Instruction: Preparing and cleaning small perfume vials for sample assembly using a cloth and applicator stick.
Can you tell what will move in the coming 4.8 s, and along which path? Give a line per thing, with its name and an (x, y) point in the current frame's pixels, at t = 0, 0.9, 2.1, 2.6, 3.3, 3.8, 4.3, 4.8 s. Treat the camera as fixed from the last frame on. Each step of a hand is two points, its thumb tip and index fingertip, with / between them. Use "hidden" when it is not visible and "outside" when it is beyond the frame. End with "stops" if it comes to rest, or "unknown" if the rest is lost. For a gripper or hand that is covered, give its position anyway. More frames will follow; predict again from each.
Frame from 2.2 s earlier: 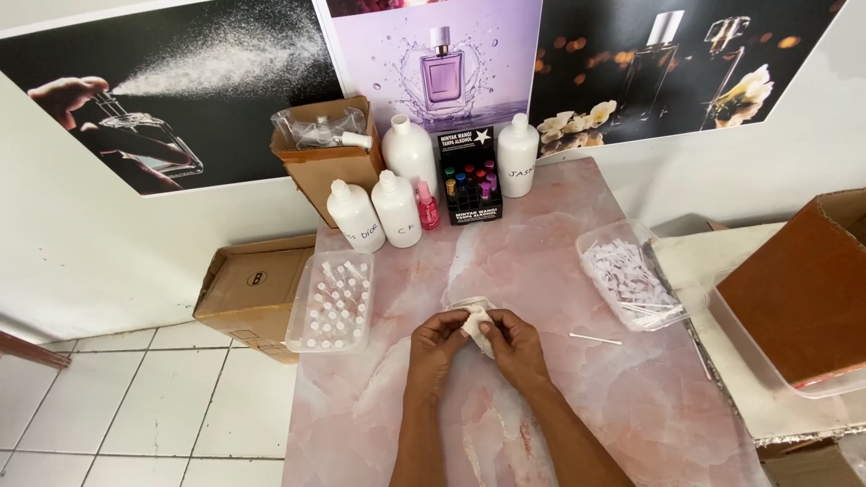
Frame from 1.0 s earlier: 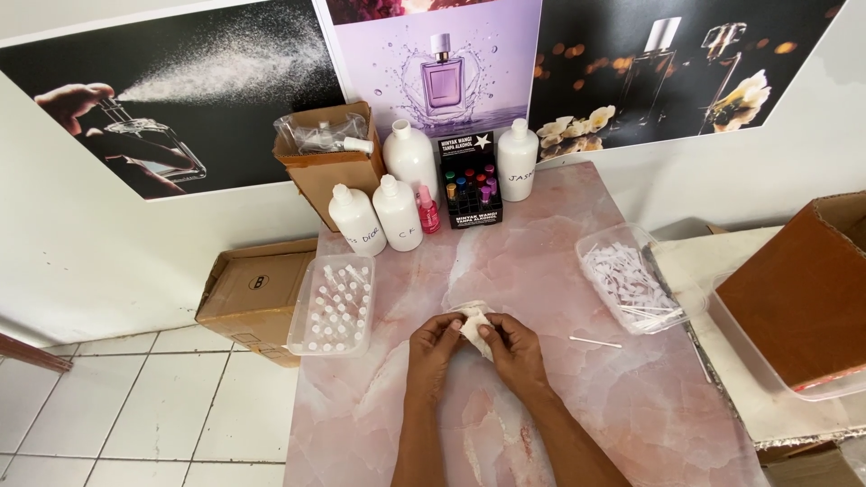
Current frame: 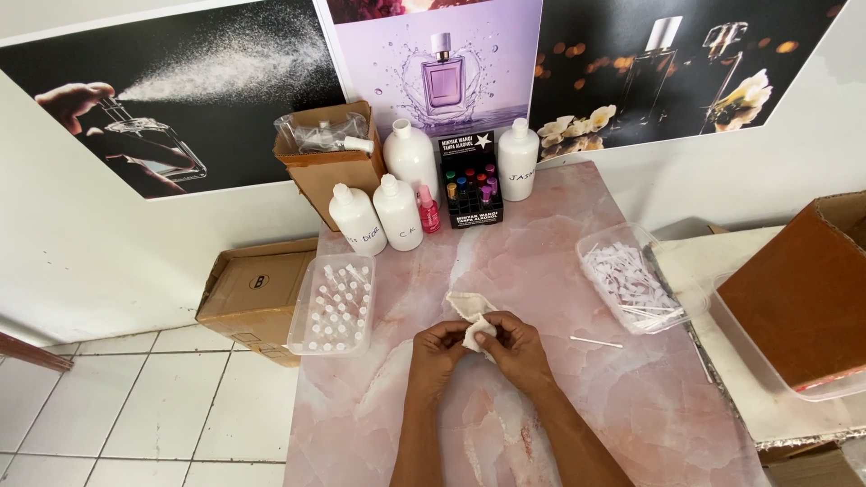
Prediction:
white cloth: (474, 319) (479, 323) (459, 327) (466, 340) (478, 328) (471, 336) (477, 337) (476, 313)
left hand: (475, 343)/(475, 326) (485, 343)/(477, 321) (467, 331)/(461, 325) (469, 343)/(471, 326) (467, 329)/(466, 323) (475, 334)/(468, 317) (477, 325)/(481, 313) (467, 321)/(459, 312)
right hand: (477, 335)/(475, 321) (482, 325)/(476, 325) (475, 339)/(460, 331) (475, 332)/(471, 323) (470, 338)/(473, 328) (476, 333)/(480, 328) (476, 331)/(486, 307) (457, 350)/(456, 320)

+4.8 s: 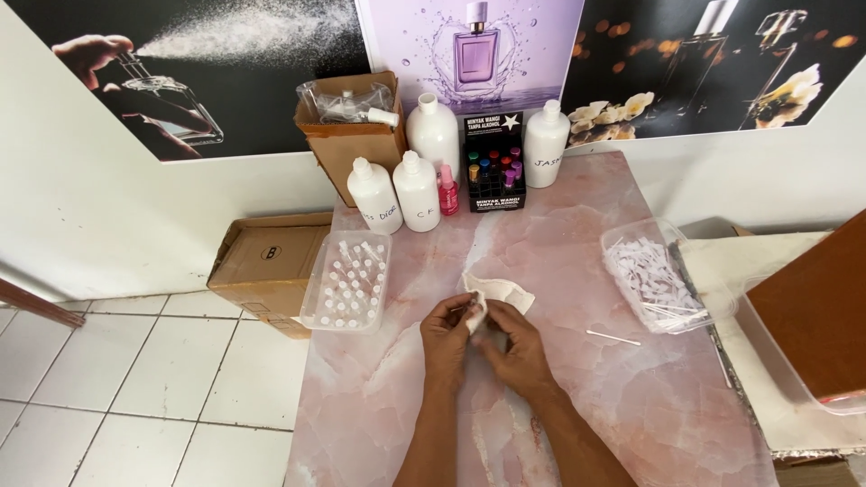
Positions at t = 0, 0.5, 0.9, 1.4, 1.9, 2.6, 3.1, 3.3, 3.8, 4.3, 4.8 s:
white cloth: (492, 298) (504, 314) (498, 308) (503, 311) (502, 312) (499, 315) (506, 310) (504, 310) (507, 311) (502, 314) (499, 308)
small clear glass vial: (474, 303) (488, 310) (491, 311) (494, 314) (493, 315) (497, 315) (497, 317) (497, 318) (496, 320) (491, 314) (487, 314)
left hand: (482, 305)/(473, 295) (489, 317)/(481, 302) (494, 316)/(488, 300) (501, 321)/(495, 305) (492, 316)/(491, 307) (494, 318)/(492, 311) (496, 320)/(494, 307) (502, 328)/(496, 315) (494, 323)/(491, 313) (501, 324)/(488, 296) (485, 314)/(482, 297)
right hand: (470, 334)/(471, 303) (517, 299)/(507, 309) (534, 301)/(498, 297) (496, 316)/(496, 303) (500, 311)/(498, 310) (504, 312)/(500, 311) (505, 311)/(502, 305) (502, 313)/(499, 309) (504, 314)/(503, 310) (498, 316)/(493, 313) (493, 320)/(490, 308)

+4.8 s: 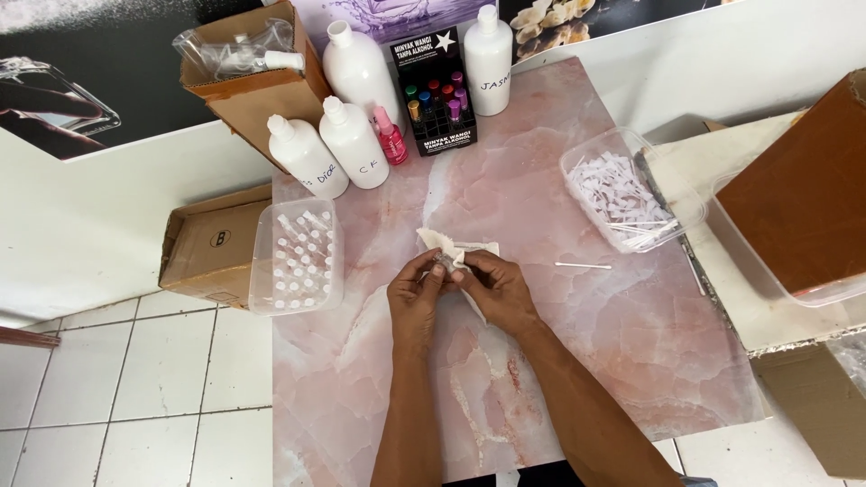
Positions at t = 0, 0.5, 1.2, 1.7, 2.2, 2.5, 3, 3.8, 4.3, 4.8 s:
white cloth: (456, 257) (458, 262) (453, 260) (456, 272) (451, 269) (457, 273) (457, 277) (465, 279) (445, 271) (453, 285)
left hand: (443, 266)/(438, 248) (439, 264)/(438, 252) (433, 261)/(437, 266) (442, 270)/(444, 255) (446, 265)/(443, 256) (458, 268)/(442, 256) (441, 267)/(437, 246) (458, 278)/(449, 267) (440, 265)/(429, 259) (433, 263)/(448, 280)
right hand: (451, 271)/(447, 259) (456, 265)/(450, 249) (439, 285)/(435, 265) (455, 265)/(446, 256) (456, 266)/(453, 266) (466, 258)/(451, 263) (463, 260)/(453, 249) (462, 264)/(460, 259) (441, 280)/(435, 260) (446, 276)/(443, 257)

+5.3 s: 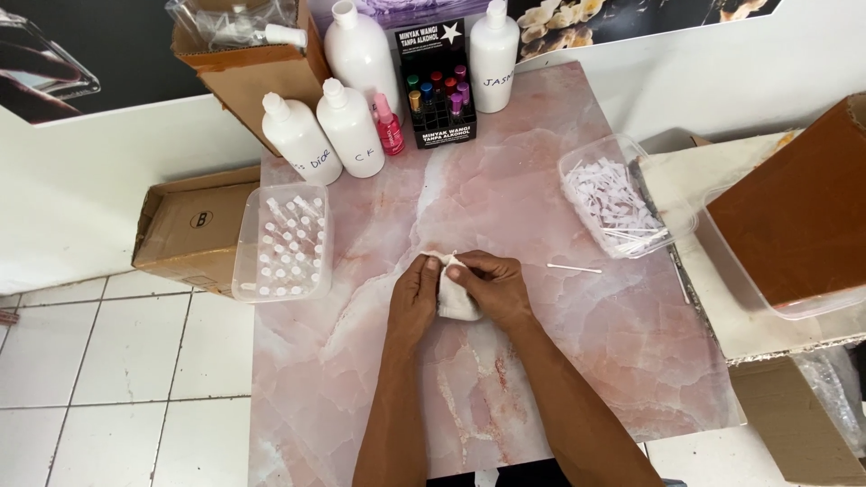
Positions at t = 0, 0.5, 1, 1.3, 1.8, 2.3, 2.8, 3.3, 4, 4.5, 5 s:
left hand: (431, 254)/(447, 281) (420, 250)/(441, 272) (441, 261)/(447, 272) (445, 269)/(440, 264) (437, 264)/(434, 251) (432, 267)/(427, 256) (440, 263)/(442, 252) (440, 266)/(434, 250) (422, 255)/(431, 270) (423, 255)/(439, 272) (426, 262)/(433, 265)
right hand: (448, 270)/(448, 260) (440, 284)/(443, 257) (445, 274)/(450, 262) (443, 272)/(448, 260) (441, 276)/(447, 260) (448, 270)/(452, 267) (438, 272)/(447, 270) (462, 251)/(457, 251) (443, 273)/(437, 266) (444, 274)/(442, 264) (451, 261)/(451, 253)

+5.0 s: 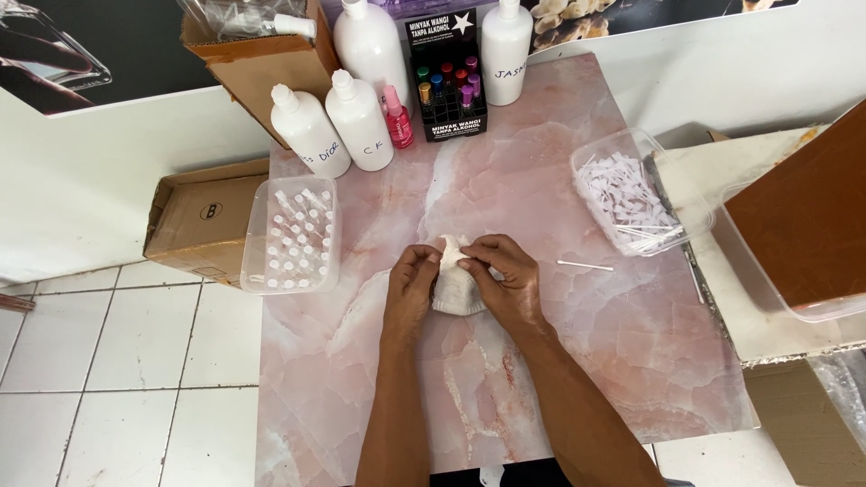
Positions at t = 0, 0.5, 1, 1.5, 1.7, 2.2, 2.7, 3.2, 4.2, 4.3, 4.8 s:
left hand: (434, 256)/(441, 259) (431, 254)/(438, 260) (439, 257)/(443, 251) (424, 247)/(443, 253) (437, 255)/(443, 255) (447, 265)/(447, 251) (444, 256)/(440, 249) (461, 272)/(456, 254) (446, 258)/(441, 247) stops
right hand: (459, 256)/(460, 248) (450, 265)/(448, 255) (460, 266)/(456, 255) (456, 265)/(448, 259) (456, 265)/(450, 256) (466, 255)/(464, 247) (464, 254)/(462, 246) (459, 260)/(462, 249) (450, 266)/(448, 251) stops

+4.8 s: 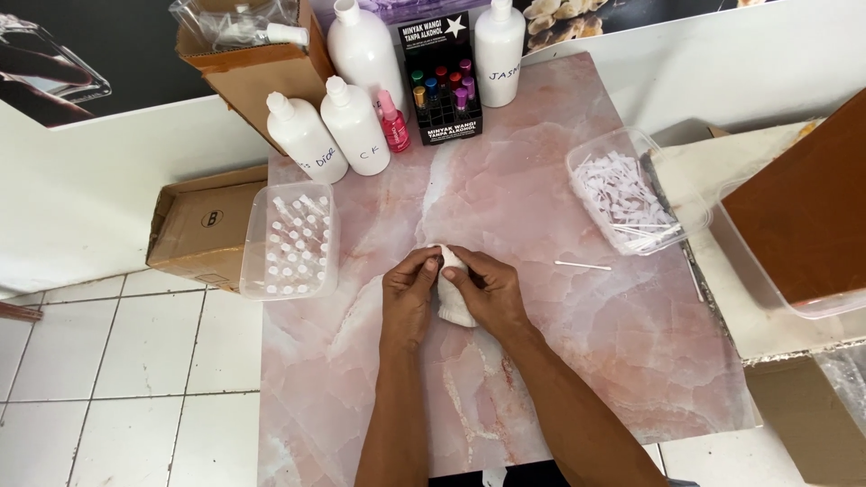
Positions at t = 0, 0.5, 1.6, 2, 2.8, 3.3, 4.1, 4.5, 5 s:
white cloth: (452, 289) (456, 290) (464, 285) (460, 285) (448, 283) (452, 281) (440, 273) (445, 276) (452, 289)
left hand: (436, 258)/(441, 249) (439, 260)/(440, 253) (444, 263)/(444, 254) (438, 260)/(438, 250) (428, 258)/(433, 257) (443, 273)/(423, 248) (437, 268)/(433, 251) (432, 263)/(433, 252) (431, 263)/(436, 258)

